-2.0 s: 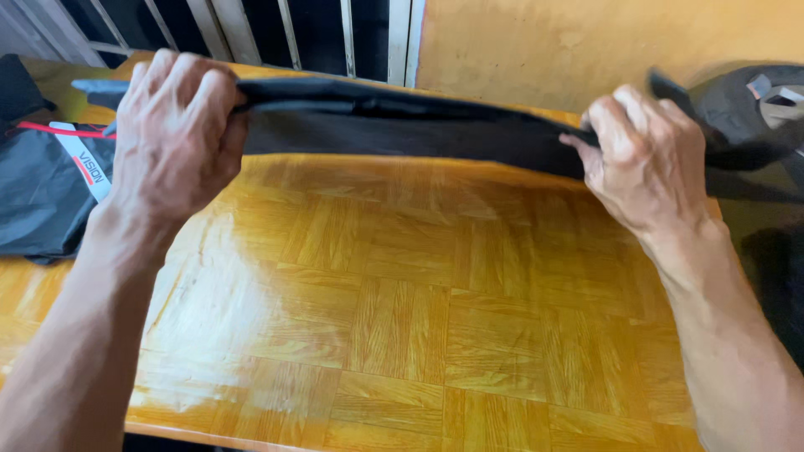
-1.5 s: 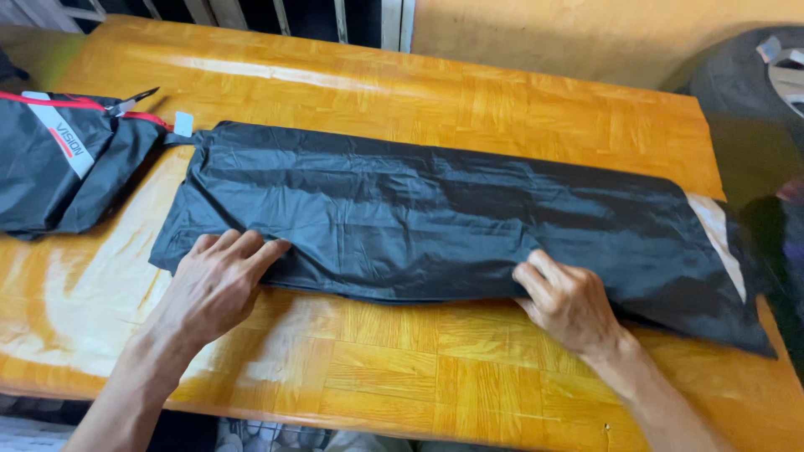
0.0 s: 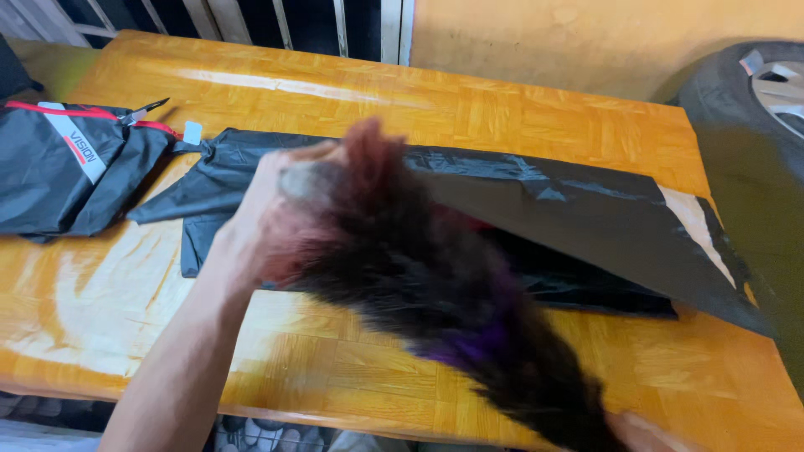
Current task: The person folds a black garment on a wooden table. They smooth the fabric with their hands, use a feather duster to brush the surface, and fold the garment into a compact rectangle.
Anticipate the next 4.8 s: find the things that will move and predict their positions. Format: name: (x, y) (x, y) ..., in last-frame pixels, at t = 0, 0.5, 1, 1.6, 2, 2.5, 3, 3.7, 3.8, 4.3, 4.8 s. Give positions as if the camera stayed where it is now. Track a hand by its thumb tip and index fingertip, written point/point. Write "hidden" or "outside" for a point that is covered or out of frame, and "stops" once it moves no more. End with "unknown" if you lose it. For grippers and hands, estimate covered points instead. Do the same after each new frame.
black garment: (502, 226) (463, 229) (468, 218) (448, 225) (447, 222) (435, 223) (464, 220) (463, 215) (455, 221) (467, 228) (457, 231)
feather duster: hidden (290, 239) (371, 221) outside (682, 309) (544, 303) (395, 273) (784, 295) (737, 292) (398, 270) (354, 265)
left hand: (375, 177)/(382, 178) (359, 123)/(371, 119) (354, 100)/(368, 95) (353, 164)/(362, 150) (393, 234)/(387, 239) (390, 234)/(387, 246) (408, 131)/(418, 134) (398, 149)/(404, 155) (403, 153)/(411, 154) (402, 156)/(411, 159) (385, 154)/(395, 157)

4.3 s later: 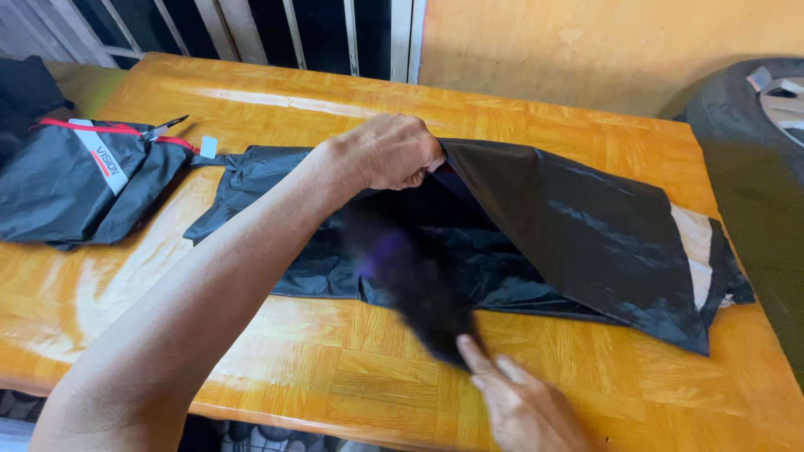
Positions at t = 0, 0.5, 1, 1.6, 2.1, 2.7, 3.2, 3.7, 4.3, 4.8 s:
black garment: (471, 236) (461, 239) (461, 234) (439, 235) (441, 240) (453, 241) (461, 236) (445, 292) (438, 282) (437, 298)
feather duster: (402, 276) (360, 270) (302, 298) (745, 321) (801, 273) outside outside outside outside hidden
left hand: (407, 167)/(415, 170) (391, 165)/(400, 168) (389, 178)/(398, 183) (384, 214)/(386, 218) (391, 288)/(399, 289) (349, 304)/(367, 274) (337, 265)/(348, 243) (351, 192)/(322, 196) (364, 202)/(360, 201) (341, 219)/(326, 181)
right hand: (485, 382)/(470, 336) (467, 384)/(429, 322) (405, 347)/(368, 312) (751, 396)/(754, 365) (796, 371)/outside (554, 296)/(523, 274) (569, 276)/(547, 266) (632, 219)/(638, 207) (537, 221)/(543, 213) (387, 229)/(386, 197)

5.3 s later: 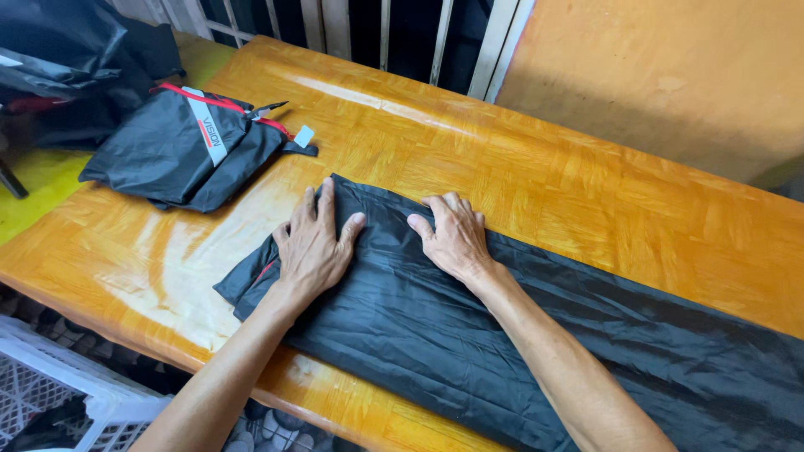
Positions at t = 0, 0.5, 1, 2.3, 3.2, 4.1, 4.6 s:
black garment: (484, 339) (476, 331) (479, 323) (473, 286) (483, 319) (499, 317) (490, 313)
left hand: (363, 215)/(328, 180) (339, 205)/(324, 175) (357, 187)/(345, 189) (343, 179)/(345, 173) (343, 244)/(346, 203) (375, 206)/(360, 183) (298, 235)/(271, 217)
right hand: (410, 220)/(422, 204) (392, 230)/(405, 227) (405, 195)/(411, 200) (347, 175)/(360, 186) (362, 182)/(367, 177) (361, 245)/(373, 207) (327, 260)/(369, 207)

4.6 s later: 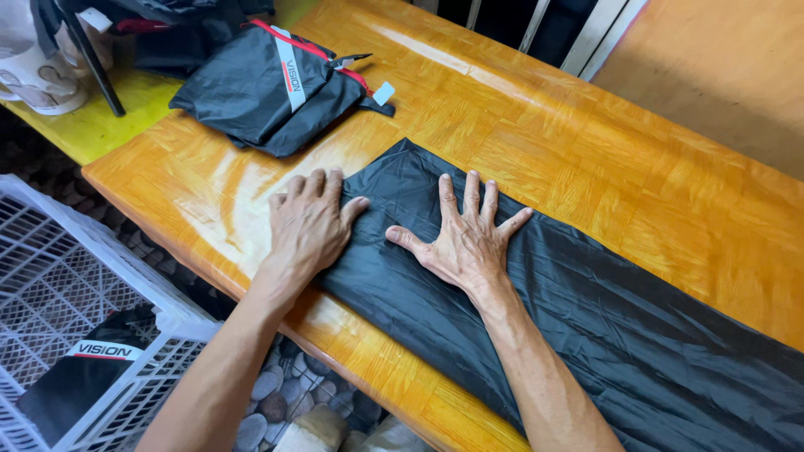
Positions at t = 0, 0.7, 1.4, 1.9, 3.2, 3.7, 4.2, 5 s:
black garment: (559, 320) (554, 311) (557, 325) (579, 359) (578, 332) (561, 323) (551, 315) (546, 315)
left hand: (367, 197)/(343, 173) (290, 217)/(285, 205) (449, 191)/(445, 166) (457, 201)/(445, 162) (512, 184)/(513, 180) (508, 193)/(505, 185) (511, 190)/(507, 184) (516, 194)/(511, 196)
right hand: (395, 228)/(446, 180) (387, 238)/(444, 179) (398, 245)/(447, 180) (497, 264)/(555, 224) (541, 260)/(600, 221) (546, 259)/(607, 218) (597, 229)/(596, 230) (521, 247)/(559, 219)

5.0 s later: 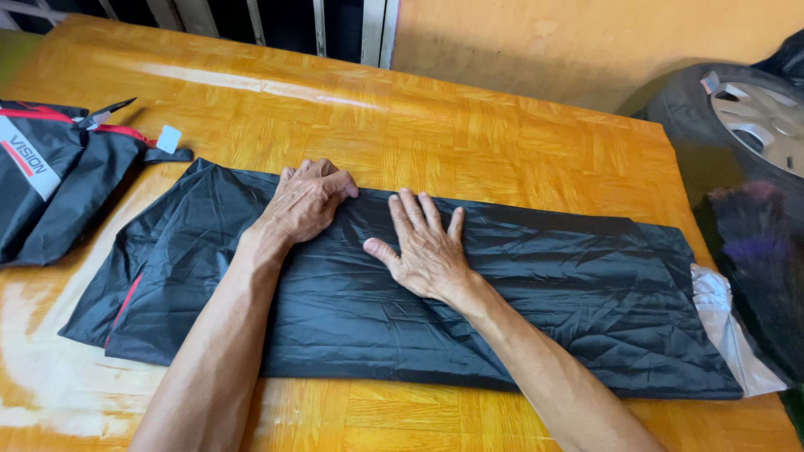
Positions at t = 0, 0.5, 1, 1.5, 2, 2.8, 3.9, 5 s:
black garment: (415, 295) (416, 286) (433, 292) stops
left hand: (349, 194)/(345, 197) (359, 204)/(364, 193) (451, 274)/(436, 212) (453, 276)/(436, 210) (447, 276)/(438, 211) (447, 277)/(440, 212) (358, 307)/(296, 250) (297, 271)/(248, 231)
right hand: (370, 243)/(395, 202) (432, 240)/(457, 201) (462, 236)/(491, 205) (526, 235)/(564, 216) (456, 346)/(488, 276) (480, 285)/(501, 227) (418, 240)/(430, 207) (270, 259)/(281, 202)

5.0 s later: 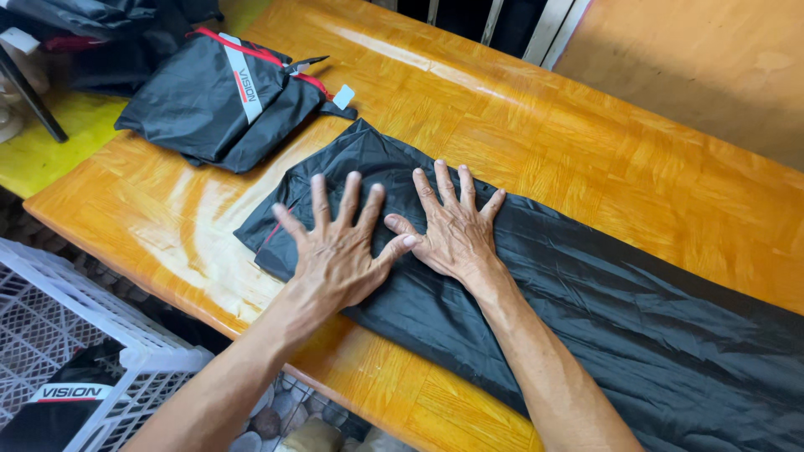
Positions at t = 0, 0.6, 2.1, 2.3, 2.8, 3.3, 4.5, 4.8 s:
left hand: (415, 240)/(383, 191) (416, 193)/(389, 154) (416, 167)/(398, 135) (414, 165)/(398, 134) (414, 167)/(400, 134) (449, 203)/(448, 166) (431, 189)/(438, 161) (441, 225)/(417, 189)
right hand: (393, 221)/(417, 174) (396, 221)/(416, 175) (374, 243)/(417, 173) (379, 271)/(415, 186) (369, 321)/(380, 253) (368, 330)/(401, 244) (428, 199)/(453, 180) (430, 209)/(452, 181)

